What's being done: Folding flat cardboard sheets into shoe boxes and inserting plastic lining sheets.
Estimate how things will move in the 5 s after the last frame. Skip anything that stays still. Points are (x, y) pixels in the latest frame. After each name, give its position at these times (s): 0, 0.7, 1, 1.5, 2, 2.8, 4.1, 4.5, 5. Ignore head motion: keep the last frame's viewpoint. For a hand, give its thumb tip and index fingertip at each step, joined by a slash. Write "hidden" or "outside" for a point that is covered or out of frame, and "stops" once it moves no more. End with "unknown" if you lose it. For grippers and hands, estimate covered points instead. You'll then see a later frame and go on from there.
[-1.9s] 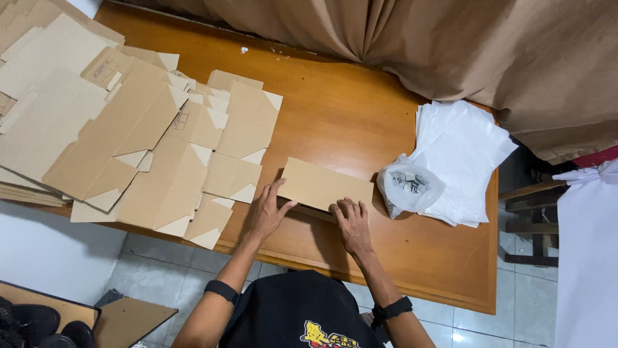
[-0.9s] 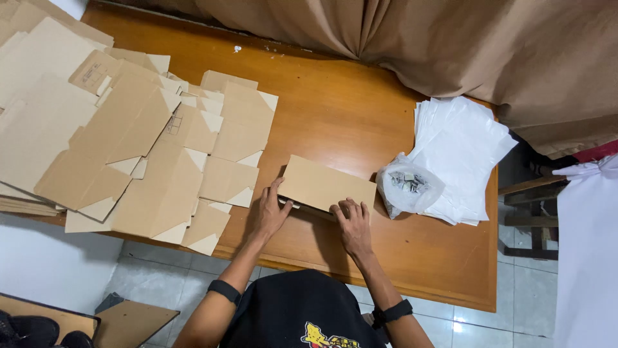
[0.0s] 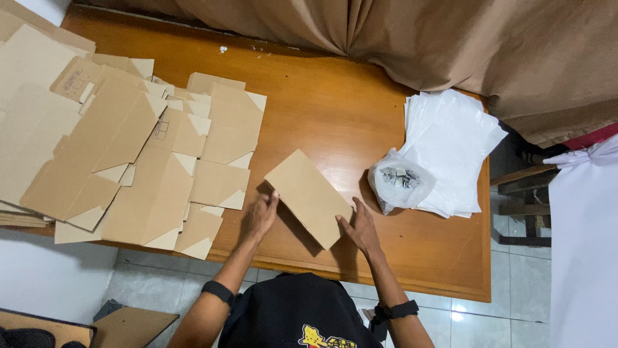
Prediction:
closed brown cardboard shoe box: (309, 198) (314, 173) (316, 177) (308, 188) (240, 185) hidden hidden hidden hidden
left hand: (276, 195)/(261, 190) (308, 224)/(281, 178) (304, 221)/(284, 168) (308, 228)/(286, 189) (255, 243)/(223, 225) unknown
right hand: (338, 216)/(353, 196) (333, 210)/(345, 188) (325, 220)/(351, 177) (322, 225)/(344, 192) (289, 229)/(302, 203) outside unknown

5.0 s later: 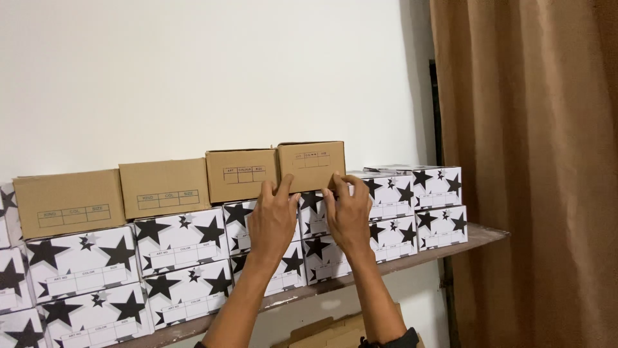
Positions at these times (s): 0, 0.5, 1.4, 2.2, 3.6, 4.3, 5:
closed brown cardboard shoe box: (312, 166) (297, 162) hidden hidden hidden hidden hidden
left hand: (299, 196)/(290, 176) (316, 308)/(303, 282) outside outside outside outside outside
right hand: (326, 192)/(336, 174) (330, 287)/(339, 253) outside outside outside unknown

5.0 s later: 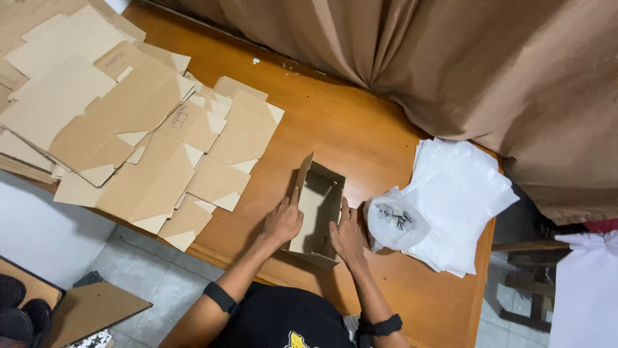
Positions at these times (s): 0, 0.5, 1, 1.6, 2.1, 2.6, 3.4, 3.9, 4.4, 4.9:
foldable brown cardboard box blank: (317, 211) (324, 209) (325, 215) (325, 211) (321, 220) (315, 222) (318, 222) (318, 220) (315, 224) (313, 226)
left hand: (299, 212)/(292, 188) (314, 247)/(303, 196) (315, 265)/(311, 205) (318, 227)/(307, 200) (316, 229)/(312, 198) (316, 230)/(307, 201) (317, 229)/(306, 200) (317, 233)/(309, 200) (314, 243)/(318, 204) (313, 245)/(318, 219)
right hand: (331, 222)/(347, 198) (326, 215)/(348, 194) (328, 194)/(347, 173) (329, 222)/(344, 194) (324, 239)/(345, 206) (324, 245)/(335, 216) (330, 248)/(333, 242) (324, 250)/(328, 236) (333, 226)/(338, 217) (329, 194)/(328, 176)

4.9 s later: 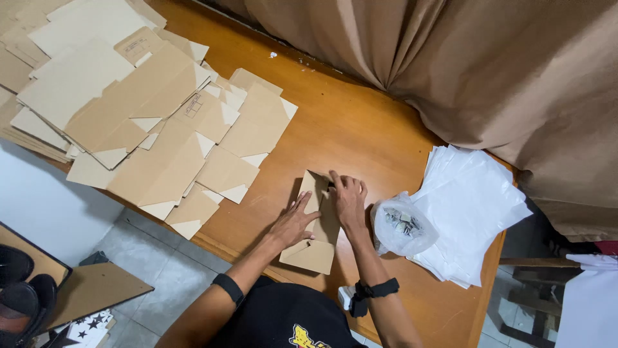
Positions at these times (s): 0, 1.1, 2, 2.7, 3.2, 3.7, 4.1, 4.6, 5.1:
foldable brown cardboard box blank: (314, 221) (315, 221) (313, 217) (311, 222) (309, 223) (308, 223) (312, 230) (315, 221) (319, 192)
left hand: (313, 240)/(320, 214) (314, 237)/(321, 212) (299, 192)/(325, 179) (304, 200)/(308, 178) (312, 221)/(302, 182) (305, 214)/(295, 181) (300, 207)/(296, 192) (290, 196)/(284, 191) (287, 219)/(265, 173)
right hand: (332, 190)/(333, 172) (331, 213)/(336, 201) (323, 246)/(329, 232) (338, 231)/(344, 219) (332, 231)/(351, 215) (330, 235)/(345, 217) (350, 229)/(365, 217) (359, 220)/(363, 219) (351, 230)/(372, 205)

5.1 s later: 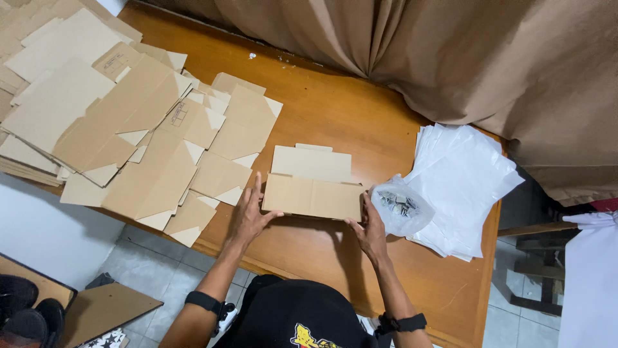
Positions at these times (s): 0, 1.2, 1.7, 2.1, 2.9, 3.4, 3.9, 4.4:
white plastic lining sheet: hidden hidden hidden hidden hidden (476, 195) (482, 196) (432, 226)
left hand: (283, 216)/(256, 173) (270, 221)/(264, 208) (288, 245)/(288, 234) (313, 271)/(315, 254) (416, 281)/(417, 268) (457, 257)/(453, 245) (450, 252)/(439, 250) (403, 235)/(395, 224)
right hand: (347, 220)/(364, 193) (340, 235)/(357, 216) (350, 263)/(364, 239) (357, 282)/(375, 260) (435, 296)/(447, 283) (452, 246)/(460, 234) (467, 237)/(467, 234) (405, 252)/(406, 247)

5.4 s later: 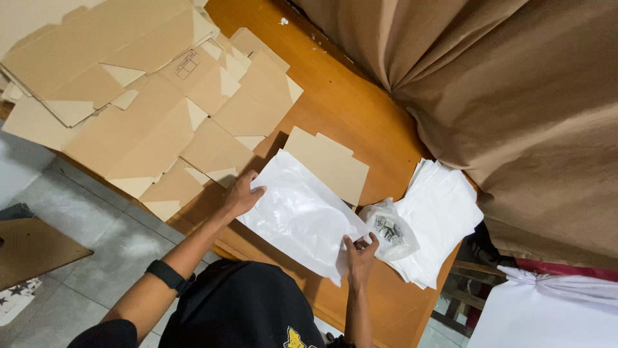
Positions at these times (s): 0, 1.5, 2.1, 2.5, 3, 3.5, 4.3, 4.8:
white plastic lining sheet: (303, 215) (306, 203) (297, 204) (313, 212) (306, 204) stops
left hand: (264, 188)/(255, 177) (284, 202)/(287, 194) (274, 219)/(292, 186) (302, 208)/(309, 204) (393, 248)/(392, 240) (402, 226)/(409, 220) (312, 214)/(314, 212) (275, 212)/(276, 209)
right hand: (346, 237)/(370, 235) (328, 226)/(331, 210) (316, 219)/(323, 198) (324, 225)/(326, 216) (395, 256)/(398, 247) (398, 227)/(399, 218) (337, 216)/(335, 213) (291, 199)/(283, 179)

